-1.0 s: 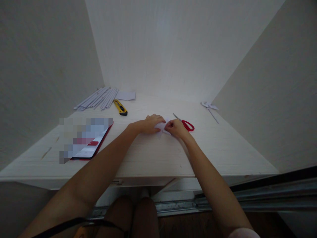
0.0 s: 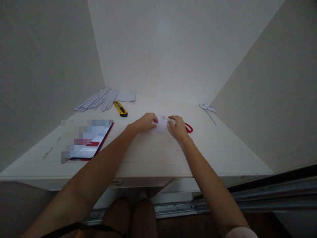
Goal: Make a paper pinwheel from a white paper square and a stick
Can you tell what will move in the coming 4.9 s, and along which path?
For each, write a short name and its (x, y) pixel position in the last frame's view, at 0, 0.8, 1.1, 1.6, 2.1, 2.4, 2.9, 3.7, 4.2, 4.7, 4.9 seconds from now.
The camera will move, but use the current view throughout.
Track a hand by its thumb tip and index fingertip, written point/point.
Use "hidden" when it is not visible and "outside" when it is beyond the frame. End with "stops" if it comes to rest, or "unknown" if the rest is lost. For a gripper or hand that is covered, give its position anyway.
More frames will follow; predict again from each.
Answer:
right hand: (170, 121)/(168, 118) (164, 122)/(160, 120) (163, 121)/(160, 119) (161, 122)/(159, 123) (162, 123)/(160, 124) (162, 123)/(159, 124) (170, 119)/(167, 117) (161, 126)/(157, 126) (166, 119)/(163, 117) (163, 123)/(158, 121) (163, 122)/(159, 120)

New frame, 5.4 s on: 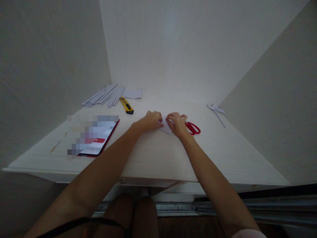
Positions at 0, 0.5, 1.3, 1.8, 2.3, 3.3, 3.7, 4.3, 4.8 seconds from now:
right hand: (169, 120)/(166, 121) (169, 121)/(166, 123) (183, 117)/(180, 115) (179, 123)/(175, 121) (178, 123)/(174, 120) (168, 121)/(167, 120) (167, 122)/(165, 121) (167, 122)/(164, 122) (168, 123)/(165, 120)

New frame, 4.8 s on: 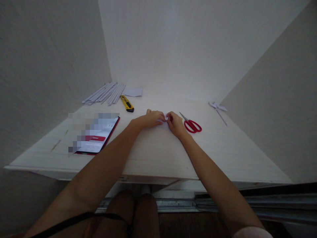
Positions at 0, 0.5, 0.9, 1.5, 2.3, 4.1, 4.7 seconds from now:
right hand: (169, 121)/(166, 118) (168, 121)/(166, 121) (168, 121)/(166, 122) (168, 121)/(166, 122) (168, 120)/(167, 121) (168, 132)/(165, 126) (171, 124)/(168, 125)

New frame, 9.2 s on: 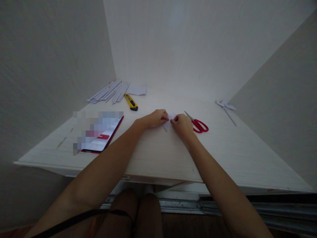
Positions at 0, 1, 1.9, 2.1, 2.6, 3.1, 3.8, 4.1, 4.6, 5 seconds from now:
left hand: (167, 120)/(168, 122) (166, 121)/(168, 123) (164, 120)/(168, 124) (162, 119)/(168, 123) (168, 119)/(171, 120) (167, 118)/(169, 120) (168, 120)/(168, 121) (170, 120)/(169, 122) (171, 118)/(169, 119) (163, 113)/(165, 114)
right hand: (173, 120)/(174, 122) (176, 122)/(175, 125) (184, 127)/(179, 124) (181, 128)/(173, 124) (181, 127)/(172, 123) (175, 130)/(170, 127) (180, 128)/(177, 127) (178, 124)/(172, 121) (175, 122)/(169, 120) (176, 122)/(170, 121)

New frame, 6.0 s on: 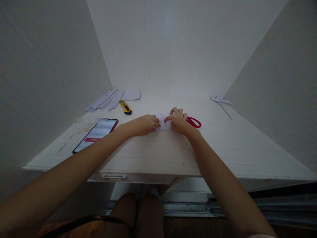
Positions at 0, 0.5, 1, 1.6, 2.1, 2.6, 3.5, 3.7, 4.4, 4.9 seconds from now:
left hand: (156, 130)/(161, 128) (158, 133)/(164, 127) (162, 129)/(168, 124) (161, 125)/(165, 124) (163, 124)/(164, 124) (163, 122)/(165, 123) (164, 128)/(163, 128) (164, 130)/(163, 130) (163, 127)/(162, 128) (162, 128)/(163, 126)

